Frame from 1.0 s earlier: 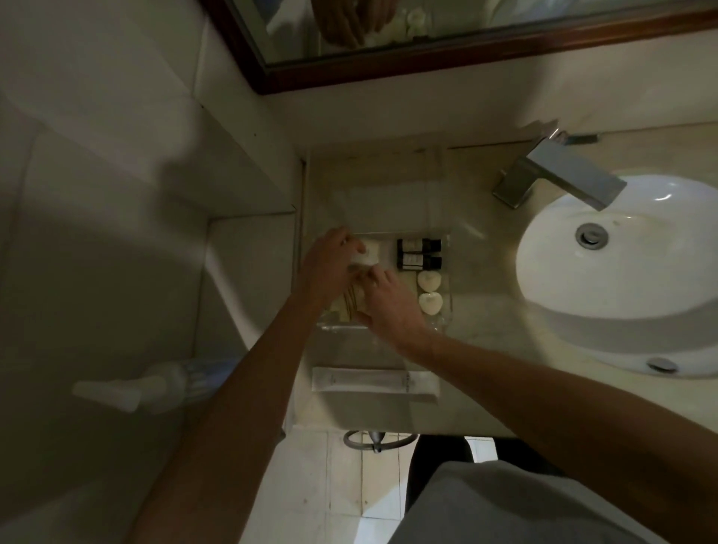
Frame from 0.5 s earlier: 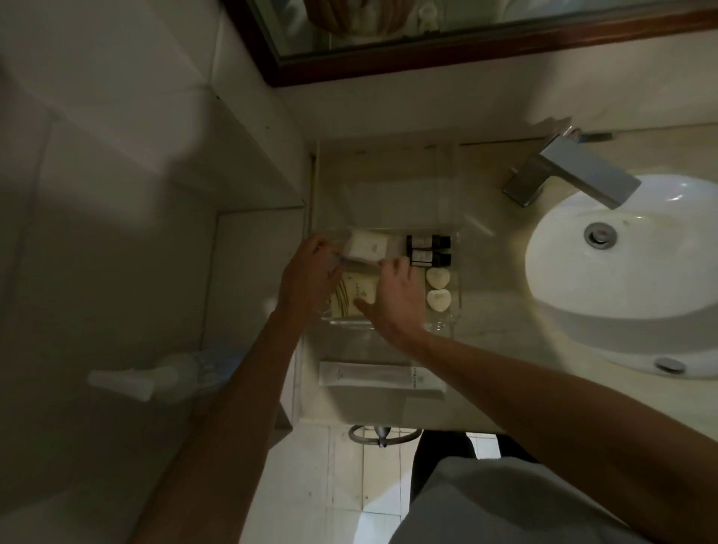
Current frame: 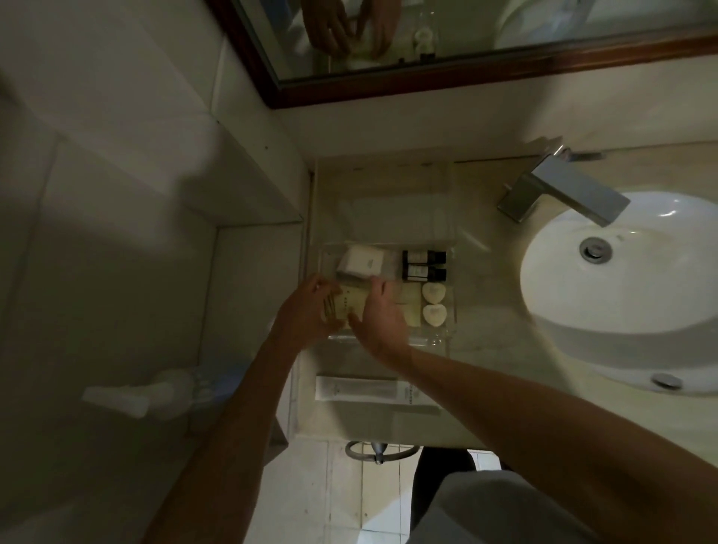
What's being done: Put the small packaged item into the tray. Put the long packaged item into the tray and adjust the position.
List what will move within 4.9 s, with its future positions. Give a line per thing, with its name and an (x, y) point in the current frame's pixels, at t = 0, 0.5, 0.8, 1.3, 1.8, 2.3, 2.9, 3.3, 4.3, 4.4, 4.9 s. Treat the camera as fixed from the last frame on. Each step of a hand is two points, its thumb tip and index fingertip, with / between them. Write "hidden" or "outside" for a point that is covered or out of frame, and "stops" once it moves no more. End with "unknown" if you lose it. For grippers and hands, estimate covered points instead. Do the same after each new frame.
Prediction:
small yellow striped packet: hidden outside outside outside outside outside outside (552, 342) (344, 319) stops
small yellow striped packet: hidden hidden outside outside outside outside outside (633, 354) (381, 329) stops
long white packet: hidden outside outside outside outside outside outside (632, 363) (378, 300) (376, 298) (377, 293)
left hand: (344, 323)/(337, 289) (507, 320)/(500, 277) outside outside outside outside outside (546, 365)/(534, 320) (308, 339)/(302, 313) (319, 343)/(315, 324) (372, 387)/(379, 375)
right hand: (350, 316)/(368, 278) (534, 318)/(546, 281) outside outside outside outside outside (643, 377)/(650, 381) (376, 315)/(374, 295) (373, 313)/(370, 289) (423, 333)/(424, 315)

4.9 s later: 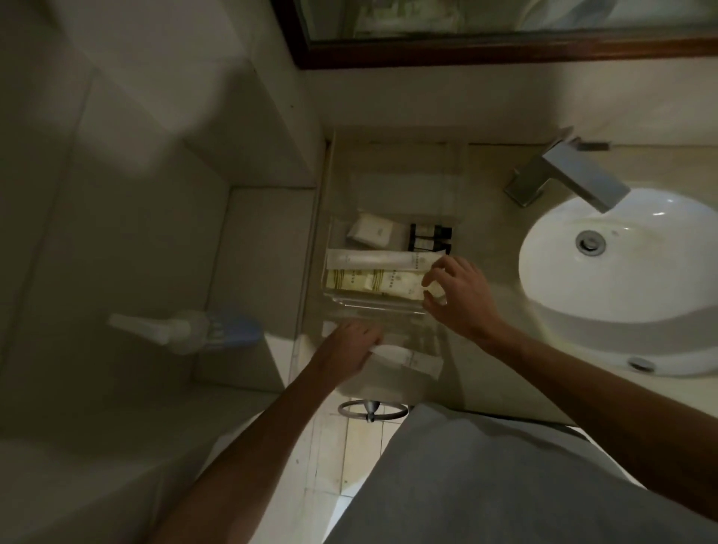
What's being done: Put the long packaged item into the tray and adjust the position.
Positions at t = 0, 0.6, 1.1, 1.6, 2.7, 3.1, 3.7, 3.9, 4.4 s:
clear acrylic tray with lid: (388, 262) (388, 262) (388, 262) (388, 262) (388, 262) (388, 262) (391, 249) (391, 230) (395, 191)
long white packet: (385, 260) (396, 259) (391, 258) (398, 256) (385, 242) stops
long white packet: (384, 351) (394, 281) (392, 284) (401, 283) (390, 269) stops
left hand: (371, 349)/(378, 338) (387, 280)/(378, 237) (390, 265)/(367, 230) (394, 283)/(374, 237) (337, 294)/(318, 274) (337, 293)/(322, 270) (328, 276)/(318, 248) (335, 260)/(323, 235) (343, 234)/(320, 186)
right hand: (425, 301)/(427, 284) (417, 273)/(423, 238) (406, 315)/(414, 280) (413, 271)/(428, 231) (433, 304)/(460, 277) (433, 307)/(453, 273) (435, 291)/(453, 256) (433, 270)/(453, 241) (431, 223)/(478, 188)

